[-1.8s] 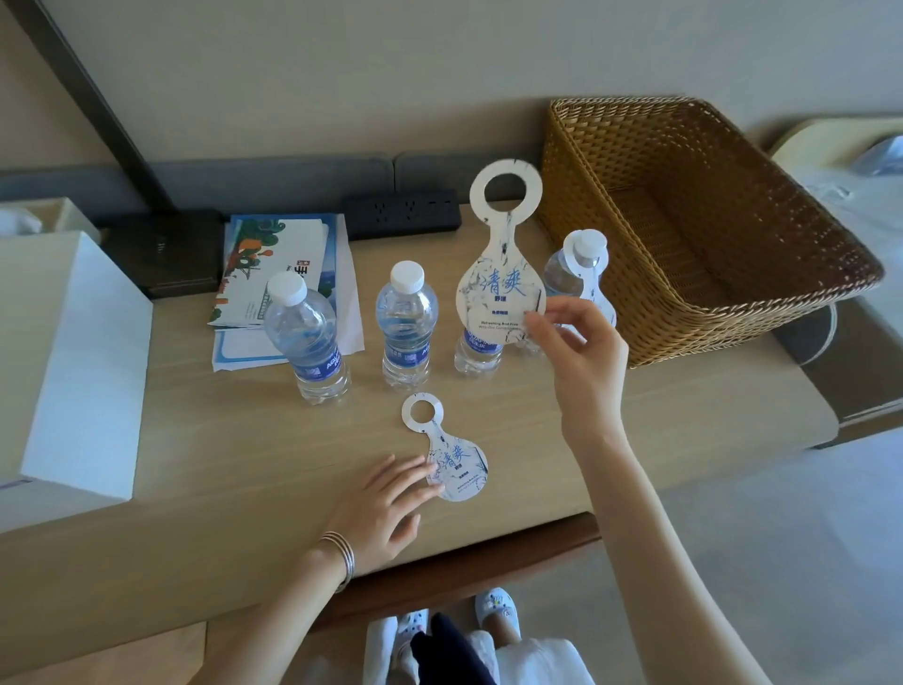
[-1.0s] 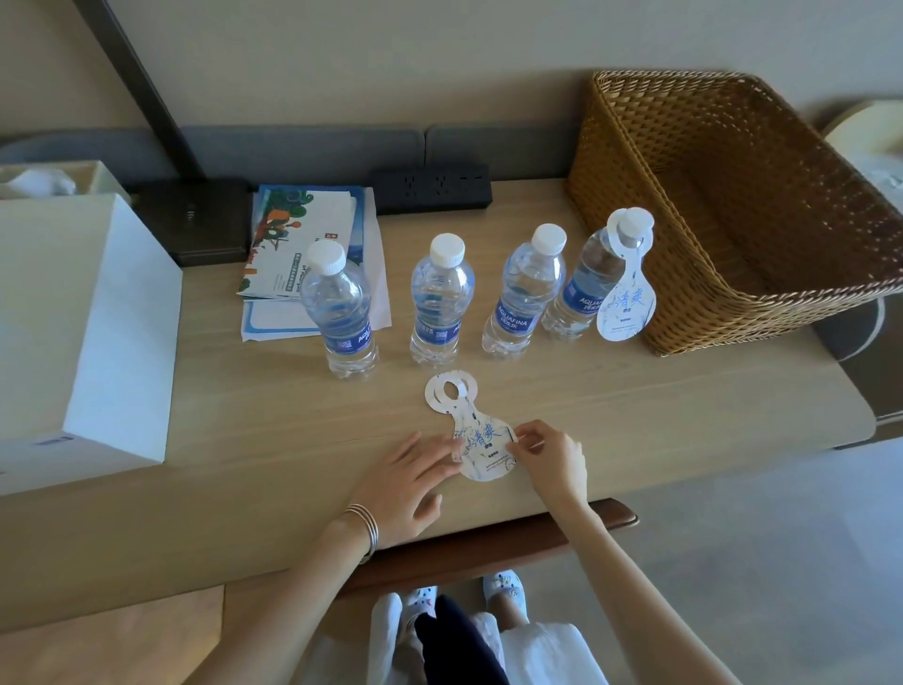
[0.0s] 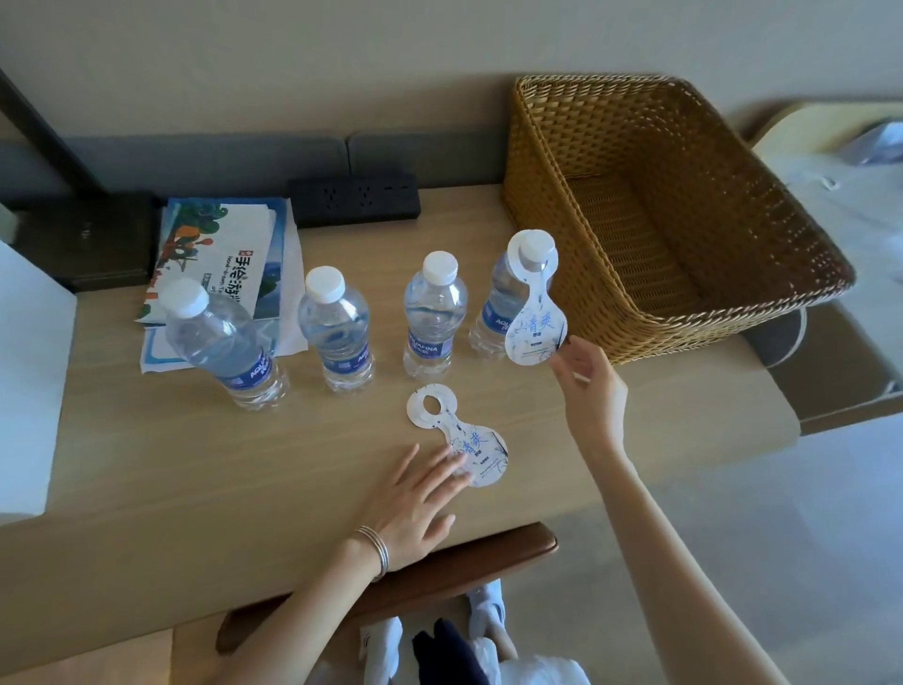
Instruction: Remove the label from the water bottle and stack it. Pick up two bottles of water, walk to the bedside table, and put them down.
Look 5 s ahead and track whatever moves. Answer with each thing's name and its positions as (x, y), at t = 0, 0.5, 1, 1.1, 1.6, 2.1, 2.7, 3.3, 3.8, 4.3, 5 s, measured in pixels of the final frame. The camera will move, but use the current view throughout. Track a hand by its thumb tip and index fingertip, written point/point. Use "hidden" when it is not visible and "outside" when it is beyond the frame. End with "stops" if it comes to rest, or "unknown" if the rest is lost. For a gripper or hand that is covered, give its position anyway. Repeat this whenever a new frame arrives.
white paper bottle tag: (473, 446) (473, 446) (473, 446) (473, 446) (473, 446) (473, 446) (231, 485) (157, 461) (172, 487) stops
white paper bottle tag: (536, 319) (532, 316) (554, 260) (536, 286) (468, 450) (411, 464) (220, 495) (154, 463) (178, 488) stops
white paper bottle tag stack: (463, 443) (463, 443) (463, 443) (463, 443) (463, 443) (463, 443) (204, 499) (130, 472) (167, 489) stops
blue-label water bottle: (229, 349) (229, 349) (229, 349) (229, 349) (229, 349) (229, 349) (229, 349) (229, 349) (229, 331) stops
left hand: (450, 515)/(466, 472) (447, 511)/(467, 471) (460, 506)/(473, 467) (460, 506)/(472, 468) (435, 520)/(448, 472) (404, 522)/(418, 485) (216, 564)/(231, 518) (213, 492)/(207, 447) (273, 383)/(202, 341) (274, 378)/(209, 342) (267, 443)/(258, 425)
right hand: (553, 360)/(565, 343) (544, 346)/(554, 335) (576, 296)/(585, 287) (565, 315)/(575, 305) (496, 442)/(495, 437) (446, 467)/(443, 447) (361, 517)/(363, 462) (344, 440)/(359, 378) (311, 357)/(361, 287) (327, 399)/(362, 331) (324, 367)/(368, 303)

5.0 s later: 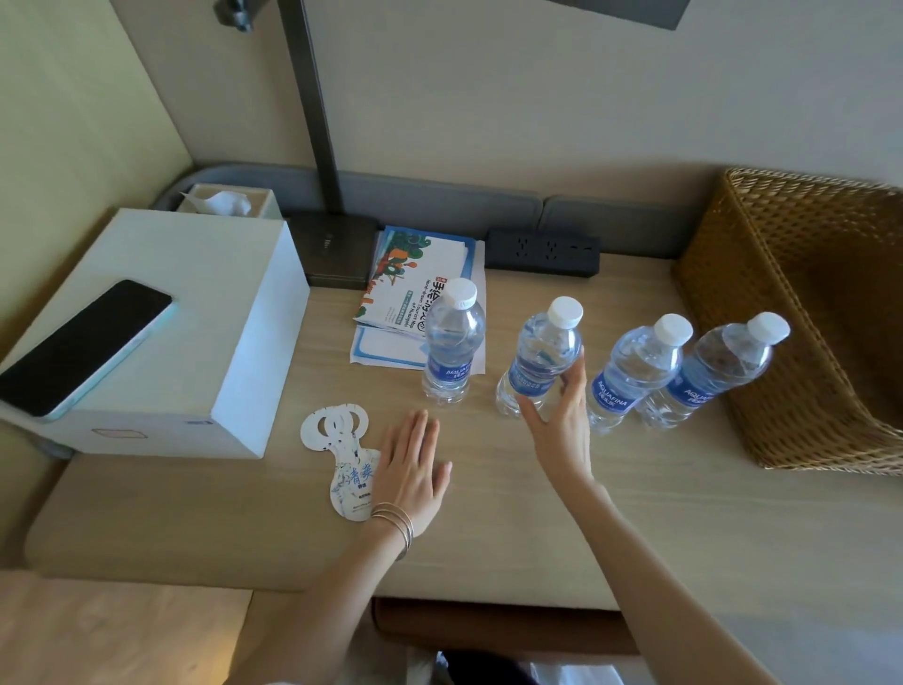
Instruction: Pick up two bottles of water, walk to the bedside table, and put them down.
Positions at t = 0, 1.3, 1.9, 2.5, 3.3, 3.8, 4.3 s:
blue-label water bottle: (451, 343) (454, 347) (465, 442) (451, 464) (649, 513) outside outside
blue-label water bottle: (539, 359) (547, 451) (574, 494) (584, 491) (816, 611) outside hidden
left hand: (445, 450)/(427, 432) (475, 364)/(434, 330) (474, 474)/(437, 421) (482, 483)/(453, 416) (694, 541)/(645, 464) outside outside
right hand: (519, 395)/(574, 347) (527, 454)/(550, 401) (555, 499)/(579, 444) (556, 491)/(600, 441) (760, 584)/(836, 547) outside unknown

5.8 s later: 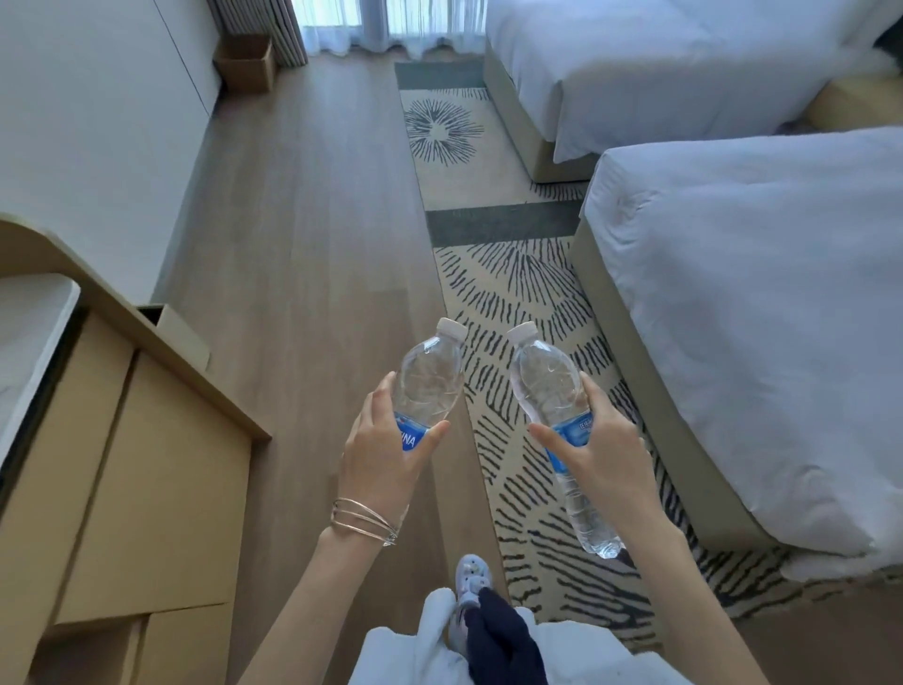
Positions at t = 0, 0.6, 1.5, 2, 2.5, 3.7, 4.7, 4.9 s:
blue-label water bottle: (413, 424) (446, 273) (451, 122) (489, 52) (494, 22) outside outside outside
blue-label water bottle: (569, 435) (555, 283) (525, 134) (551, 56) (549, 26) outside outside outside
left hand: (448, 422)/(391, 372) (476, 265)/(429, 248) (470, 113)/(443, 107) (506, 42)/(480, 42) (506, 18)/(490, 9) outside outside outside
right hand: (527, 426)/(584, 368) (526, 271)/(566, 246) (504, 122)/(537, 112) (533, 42)/(560, 44) (533, 16)/(559, 13) outside outside outside

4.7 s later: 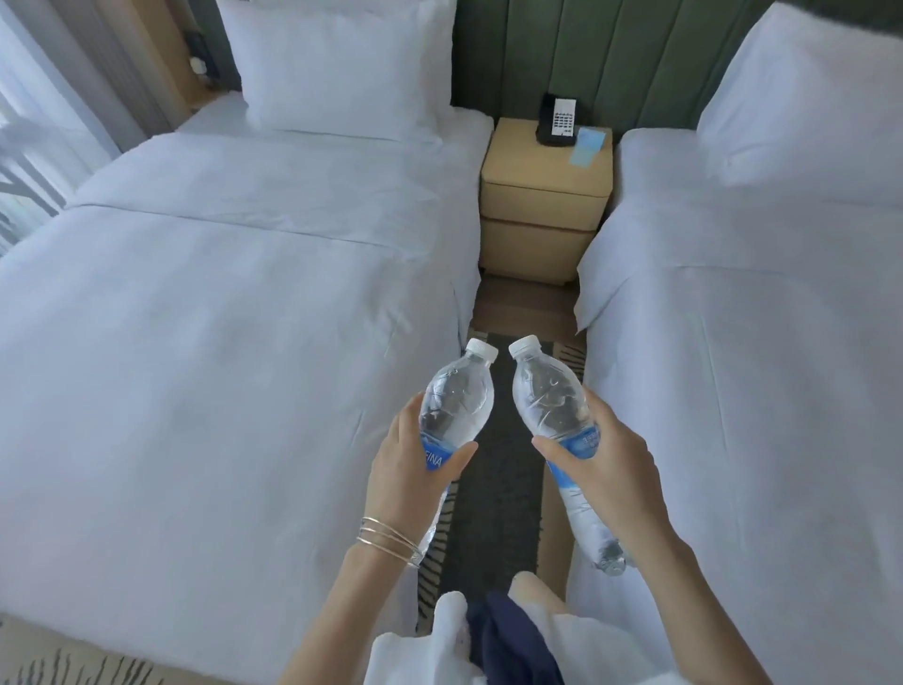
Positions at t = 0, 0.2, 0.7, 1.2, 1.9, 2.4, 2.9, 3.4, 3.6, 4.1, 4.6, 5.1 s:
blue-label water bottle: (442, 442) (461, 391) (505, 249) (512, 185) (519, 102) (531, 98) (529, 146) stops
blue-label water bottle: (570, 448) (577, 392) (602, 233) (591, 166) (578, 76) (572, 82) (558, 141) (566, 147) (567, 146) (565, 146) (564, 140) (562, 136)
left hand: (473, 440)/(428, 390) (489, 385)/(450, 338) (531, 233)/(497, 205) (532, 173)/(507, 153) (534, 93)/(517, 75) (545, 83)/(528, 69) (542, 133)/(528, 125) (542, 144)/(528, 130) (541, 144)/(527, 129) (541, 145)/(525, 129) (540, 147)/(524, 130) (536, 166)/(524, 138)
right hand: (537, 444)/(573, 388) (549, 385)/(583, 348) (580, 225)/(602, 204) (572, 162)/(595, 146) (566, 69)/(583, 58) (562, 69)/(577, 66) (549, 133)/(567, 123) (555, 144)/(576, 135) (555, 143)/(576, 133) (549, 168)/(573, 144) (555, 176)/(557, 164) (547, 175)/(550, 167)

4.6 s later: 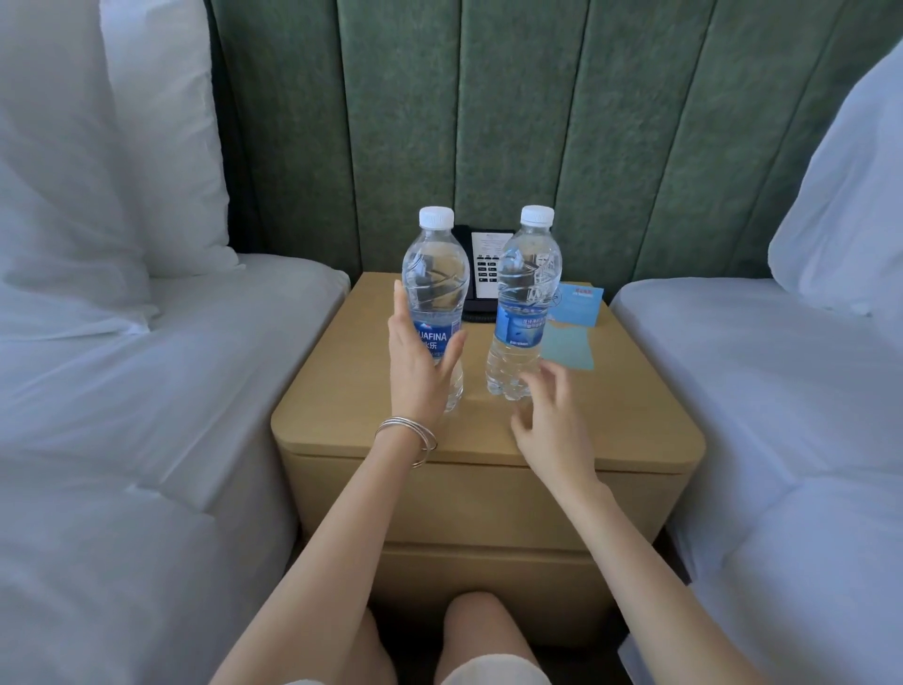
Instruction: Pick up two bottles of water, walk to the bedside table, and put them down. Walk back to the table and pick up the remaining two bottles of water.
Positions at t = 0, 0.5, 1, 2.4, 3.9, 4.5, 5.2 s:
blue-label water bottle: (436, 316) (439, 315) (445, 287) (466, 141) hidden hidden hidden
left hand: (460, 330)/(399, 284) (455, 387)/(406, 307) (460, 350)/(415, 286) (516, 280)/(511, 309) unknown
right hand: (519, 410)/(520, 375) (493, 409)/(498, 382) (490, 410)/(496, 384) (694, 302)/(664, 312) unknown

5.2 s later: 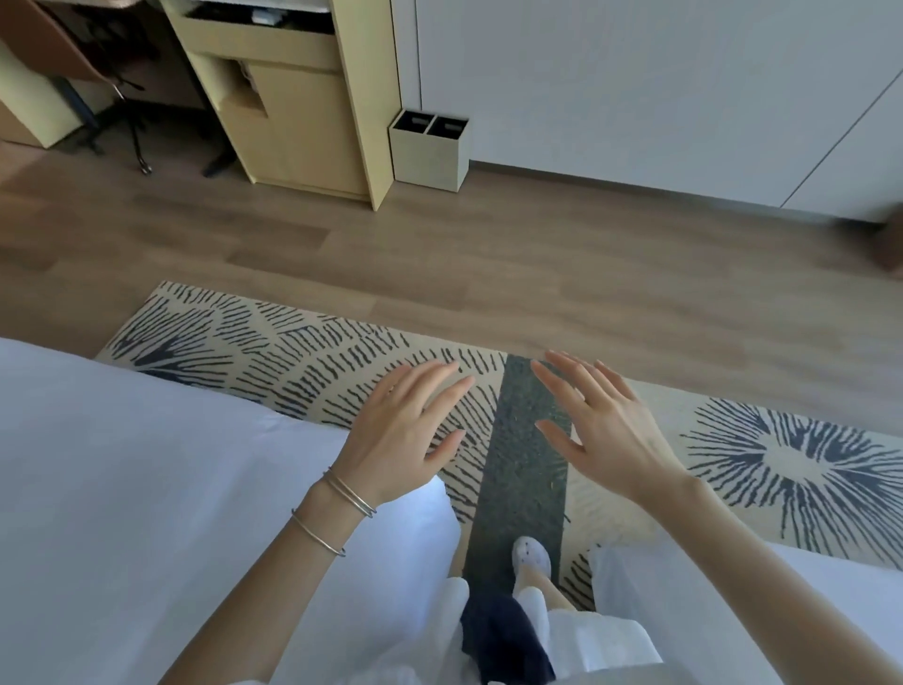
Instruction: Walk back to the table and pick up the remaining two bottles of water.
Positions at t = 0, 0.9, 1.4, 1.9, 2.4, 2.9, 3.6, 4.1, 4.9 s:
left hand: (460, 422)/(463, 377) (469, 217)/(456, 201) (353, 143)/(342, 138) (292, 108)/(281, 103) (232, 52)/(219, 46) (176, 45)/(169, 40) (110, 16)/(104, 10) outside outside
right hand: (541, 418)/(540, 365) (515, 196)/(503, 180) (394, 123)/(383, 110) (325, 88)/(314, 79) (249, 25)/(246, 33) (207, 37)/(200, 35) (134, 4)/(130, 2) outside outside

